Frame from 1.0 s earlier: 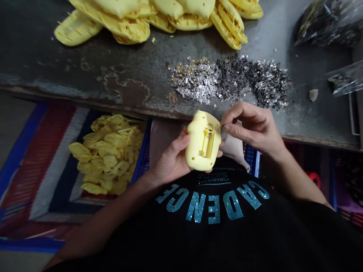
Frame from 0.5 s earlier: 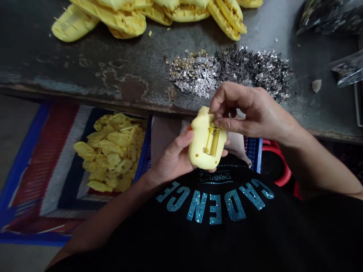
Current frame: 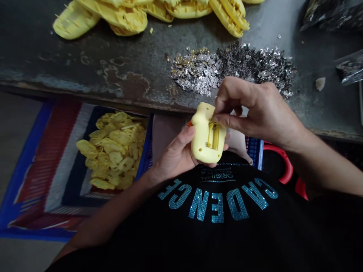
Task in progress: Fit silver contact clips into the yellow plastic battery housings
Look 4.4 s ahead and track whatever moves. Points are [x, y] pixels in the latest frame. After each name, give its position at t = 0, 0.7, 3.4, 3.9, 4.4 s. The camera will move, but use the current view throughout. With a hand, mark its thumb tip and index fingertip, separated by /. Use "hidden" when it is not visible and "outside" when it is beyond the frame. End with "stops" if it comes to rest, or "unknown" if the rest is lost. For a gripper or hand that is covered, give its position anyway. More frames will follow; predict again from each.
yellow plastic battery housing: [208, 134] [217, 133] hidden hidden hidden
yellow plastic battery housing: [234, 8] [234, 8] [250, 42] [255, 28] [220, 107]
left hand: [196, 124]/[212, 119] [218, 145]/[212, 114] [177, 125]/[182, 116] unknown
right hand: [208, 123]/[219, 119] [218, 132]/[214, 104] [255, 61]/[245, 32] [257, 45]/[259, 10] [225, 122]/[215, 81]

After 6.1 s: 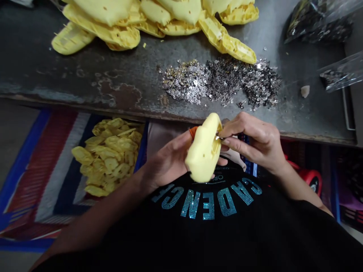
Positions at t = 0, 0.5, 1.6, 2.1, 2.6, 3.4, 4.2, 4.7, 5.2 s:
yellow plastic battery housing: [204, 149] [201, 151] [203, 156] [203, 155] [205, 150] [214, 151] [188, 132] [174, 122] [196, 130]
silver contact clip: [218, 138] [223, 131] [216, 132] [216, 130] [217, 134] hidden hidden [183, 141] [193, 143]
left hand: [193, 134]/[215, 133] [197, 136]/[218, 128] [199, 136]/[224, 137] [197, 134]/[220, 138] [201, 140]/[214, 124] [209, 162]/[218, 140] unknown
right hand: [221, 144]/[218, 143] [227, 140]/[222, 140] [223, 137]/[213, 134] [223, 139]/[216, 131] [216, 138]/[213, 123] [222, 140]/[222, 128] [215, 120]/[215, 117] [225, 113]/[222, 113] [219, 125]/[217, 124]

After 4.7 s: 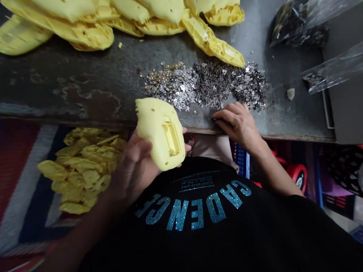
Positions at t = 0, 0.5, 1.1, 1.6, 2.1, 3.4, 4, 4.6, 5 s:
yellow plastic battery housing: [161, 134] [187, 141] [187, 151] [191, 149] [192, 150] [151, 138] [172, 141] [182, 153] [190, 160]
silver contact clip: [173, 154] [184, 156] hidden hidden hidden hidden hidden hidden hidden
silver contact clip: hidden [208, 133] [197, 141] [199, 140] [197, 139] hidden hidden hidden hidden
silver contact clip: hidden hidden hidden hidden hidden [198, 113] [191, 120] [186, 141] [192, 148]
left hand: [149, 133]/[172, 124] [171, 131]/[199, 131] [173, 140]/[200, 140] [177, 134]/[206, 136] [178, 136]/[205, 134] [128, 144]/[154, 122] [152, 135]/[183, 131] [163, 147]/[195, 142] [170, 155]/[200, 146]
right hand: [216, 119]/[213, 118] [211, 136]/[209, 135] [203, 148]/[197, 146] [207, 147]/[201, 143] [208, 149]/[198, 147] [202, 112]/[200, 113] [193, 120]/[197, 122] [196, 141]/[190, 143] [199, 146]/[193, 147]

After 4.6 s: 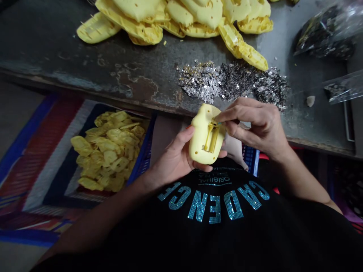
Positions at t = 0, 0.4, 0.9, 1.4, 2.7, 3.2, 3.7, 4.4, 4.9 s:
yellow plastic battery housing: [206, 134] [213, 142] [214, 142] [220, 150] hidden hidden hidden hidden hidden
yellow plastic battery housing: [254, 57] [254, 57] [254, 57] [254, 57] [254, 57] [254, 58] [227, 55] [220, 148] [212, 124]
silver contact clip: [214, 122] [219, 128] [222, 130] hidden hidden hidden hidden hidden hidden
left hand: [195, 124]/[217, 128] [201, 130]/[221, 133] [204, 132]/[223, 131] [220, 154]/[212, 129] unknown
right hand: [224, 122]/[217, 125] [225, 128]/[221, 128] [232, 128]/[227, 134] [227, 147]/[228, 118] [306, 100]/[300, 99] [252, 73]/[251, 61] [244, 76]/[237, 83] [256, 113]/[254, 113] [254, 118]/[250, 120]

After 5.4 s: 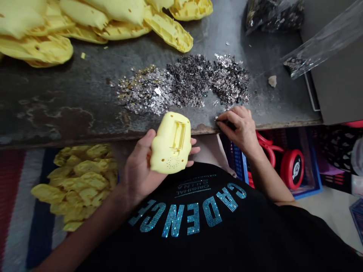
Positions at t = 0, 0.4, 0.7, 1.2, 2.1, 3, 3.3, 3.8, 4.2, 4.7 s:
yellow plastic battery housing: [171, 144] [181, 155] [179, 158] [181, 159] [178, 190] [187, 234] [204, 244] [179, 186] [134, 132] [117, 143]
silver contact clip: [217, 119] [194, 129] [190, 131] [194, 133] [196, 155] hidden hidden hidden [164, 149] [145, 160]
left hand: [161, 127]/[185, 129] [173, 136]/[198, 134] [173, 138]/[201, 136] [176, 137]/[203, 133] [171, 159]/[202, 147] [190, 215]/[191, 167] [211, 234]/[204, 187] [182, 187]/[176, 147] [142, 151]/[146, 121] [113, 157]/[138, 130]
right hand: [219, 121]/[219, 122] [200, 134]/[197, 133] [197, 134]/[193, 135] [201, 138]/[193, 138] [208, 160]/[190, 158] [199, 184]/[195, 173] [208, 188]/[209, 176] [180, 172]/[176, 165] [209, 110]/[205, 109] [171, 117]/[170, 119]

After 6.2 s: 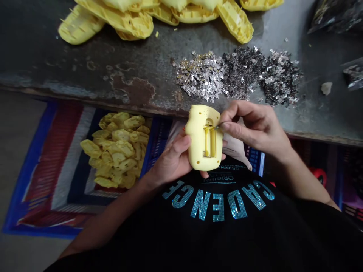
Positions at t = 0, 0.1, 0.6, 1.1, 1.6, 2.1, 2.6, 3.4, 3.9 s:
yellow plastic battery housing: [205, 138] [206, 140] [209, 143] [211, 146] [211, 146] [212, 145] [216, 145] [222, 148] [197, 124]
silver contact clip: [218, 126] [215, 126] [218, 131] [217, 131] [215, 134] [218, 130] hidden hidden hidden
left hand: [194, 135]/[215, 122] [194, 134]/[216, 123] [196, 134]/[218, 129] [198, 138]/[222, 131] [199, 141]/[222, 133] [198, 138]/[222, 130] [214, 149]/[214, 122] [215, 152]/[215, 128] [193, 125]/[202, 110]
right hand: [219, 129]/[225, 131] [214, 129]/[221, 131] [221, 132]/[226, 137] [217, 132]/[224, 136] [217, 132]/[221, 134] [225, 136]/[219, 130] [218, 142]/[214, 115] [229, 145]/[227, 117] [258, 101]/[258, 101]

